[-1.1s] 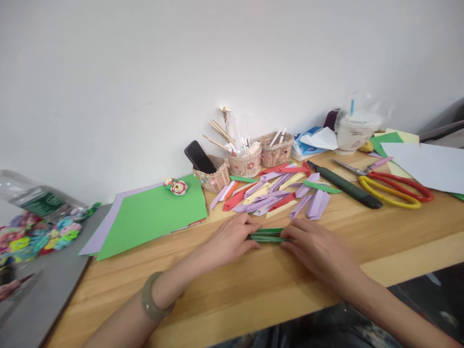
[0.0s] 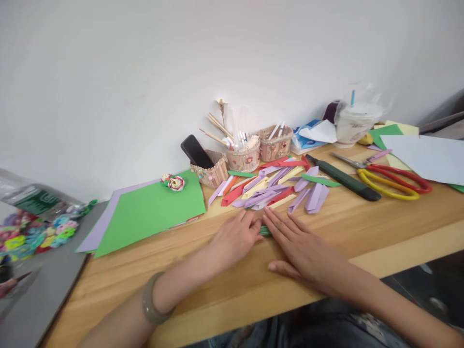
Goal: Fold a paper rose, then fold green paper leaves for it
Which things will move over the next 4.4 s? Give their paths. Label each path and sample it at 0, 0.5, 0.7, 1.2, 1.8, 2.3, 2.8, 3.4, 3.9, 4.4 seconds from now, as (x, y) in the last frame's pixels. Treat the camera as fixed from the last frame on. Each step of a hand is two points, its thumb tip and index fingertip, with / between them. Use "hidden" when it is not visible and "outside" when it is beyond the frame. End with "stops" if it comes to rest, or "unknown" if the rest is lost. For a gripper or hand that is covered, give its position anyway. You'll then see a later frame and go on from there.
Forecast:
bundle of folded green paper leaves: (265, 231) (265, 229) (265, 228) (260, 217) (284, 172) (284, 159) (279, 167) (279, 168) (279, 167) (285, 169)
left hand: (262, 238)/(258, 230) (262, 232)/(260, 229) (261, 229)/(259, 232) (252, 220)/(254, 219) (287, 168)/(287, 162) (283, 145)/(284, 155) (280, 154)/(284, 159) (285, 151)/(283, 160) (288, 152)/(284, 163) (295, 160)/(293, 173)
right hand: (266, 263)/(261, 221) (267, 242)/(258, 218) (274, 231)/(259, 221) (267, 219)/(262, 215) (285, 169)/(293, 190) (290, 163)/(287, 171) (286, 192)/(272, 142) (284, 193)/(277, 138) (286, 162)/(282, 138) (289, 151)/(287, 157)

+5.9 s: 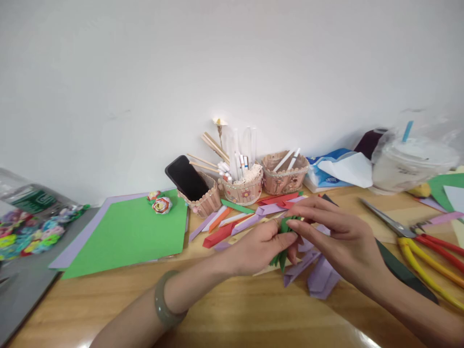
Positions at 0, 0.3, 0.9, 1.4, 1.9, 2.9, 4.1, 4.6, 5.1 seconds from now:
bundle of folded green paper leaves: (283, 242) (282, 240) (283, 248) (287, 252) (292, 223) (259, 192) (222, 160) (225, 162) (231, 167)
pile of colored folded paper strips: (262, 237) (262, 237) (262, 237) (262, 237) (262, 237) (257, 252) (247, 237) (255, 241) (255, 241)
left hand: (303, 231)/(296, 252) (299, 226)/(295, 245) (297, 226)/(298, 243) (309, 249)/(306, 263) (288, 230)/(286, 243) (265, 198)/(263, 211) (226, 167)/(231, 181) (228, 170)/(234, 182) (232, 174)/(238, 187)
right hand: (291, 222)/(283, 218) (294, 216)/(281, 207) (286, 217)/(281, 216) (298, 243)/(293, 241) (298, 218)/(292, 220) (260, 248)/(251, 236) (284, 216)/(272, 194) (341, 193)/(324, 194) unknown

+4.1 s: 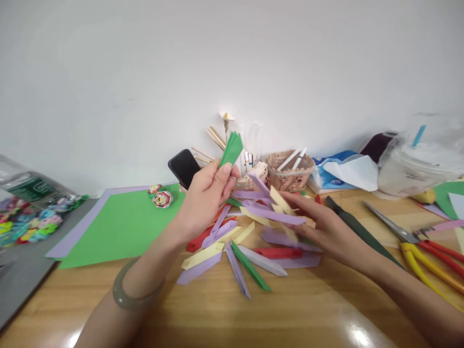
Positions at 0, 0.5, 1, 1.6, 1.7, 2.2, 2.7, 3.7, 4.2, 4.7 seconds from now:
bundle of folded green paper leaves: (230, 155) (233, 157) (238, 163) (246, 169) (247, 170) (249, 173) (258, 181) (258, 183) (262, 186) (261, 188)
pile of colored folded paper strips: (250, 235) (265, 241) stops
red folded paper strip: (318, 200) (318, 200) (321, 207) (327, 217) stops
dark green utility knife: (360, 232) (360, 232) (360, 232) (360, 232) (360, 232) (397, 258) (407, 269) stops
left hand: (234, 162)/(239, 178) (236, 166)/(240, 179) (240, 171)/(244, 184) (249, 177)/(250, 192) (251, 178)/(252, 192) (252, 181)/(252, 195) (259, 188)/(260, 204) (262, 190)/(262, 204) (266, 193)/(265, 208) (261, 194)/(265, 208)
right hand: (289, 216)/(277, 193) (346, 195)/(328, 195) unknown

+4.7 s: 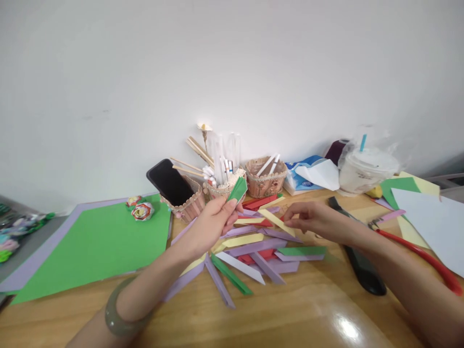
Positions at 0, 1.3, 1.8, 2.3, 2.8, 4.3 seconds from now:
bundle of folded green paper leaves: (237, 193) (243, 198) (249, 204) (259, 215) (267, 226) (275, 231)
left hand: (237, 200)/(241, 212) (246, 203)/(250, 221) (251, 209)/(260, 227) (264, 218)/(258, 235) (273, 234)/(268, 254) (276, 240)/(279, 251)
right hand: (283, 220)/(286, 228) (327, 187)/(315, 184) (294, 203)/(292, 208) (267, 229)/(255, 219) (273, 227)/(267, 228) (269, 220)/(272, 232)

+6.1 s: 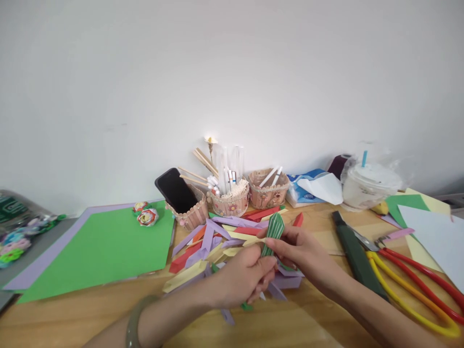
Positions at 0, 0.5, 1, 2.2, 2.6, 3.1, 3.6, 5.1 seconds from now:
bundle of folded green paper leaves: (273, 238) (277, 243) (271, 231) (259, 224) (255, 221) (259, 225) (256, 221) (265, 258)
left hand: (282, 255)/(269, 269) (278, 253)/(278, 271) (264, 239)/(259, 255) (263, 230)/(257, 248) (254, 228)/(257, 243) (257, 232)/(259, 246) (262, 228)/(261, 247) (267, 239)/(286, 265)
right hand: (262, 239)/(266, 247) (271, 241)/(276, 258) (275, 229)/(267, 228) (305, 204)/(303, 208) (284, 221)/(282, 225) (272, 234)/(272, 240) (298, 208)/(296, 198) (267, 232)/(271, 241)

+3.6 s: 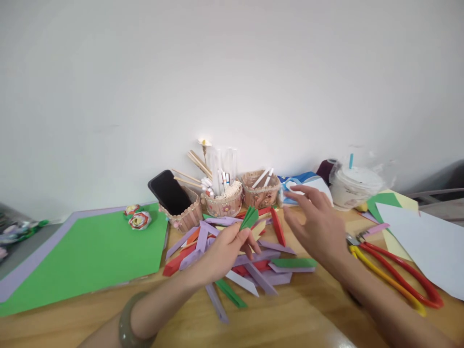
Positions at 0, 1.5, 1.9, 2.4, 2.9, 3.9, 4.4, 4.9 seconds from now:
bundle of folded green paper leaves: (249, 220) (257, 255) (261, 247) (260, 240) (257, 249) (261, 224) (253, 228) (249, 234)
left hand: (254, 227)/(254, 245) (259, 237)/(276, 261) (269, 250)/(264, 265) (267, 249)/(255, 264) (253, 229)/(272, 253) (250, 235)/(246, 244) (255, 234)/(249, 224) (261, 239)/(271, 251)
right hand: (288, 207)/(286, 198) (258, 230)/(262, 239) (258, 234)/(260, 236) (261, 237)/(252, 234) (261, 229)/(267, 238) (266, 220)/(264, 211) (262, 234)/(261, 238) (256, 252)/(256, 260)

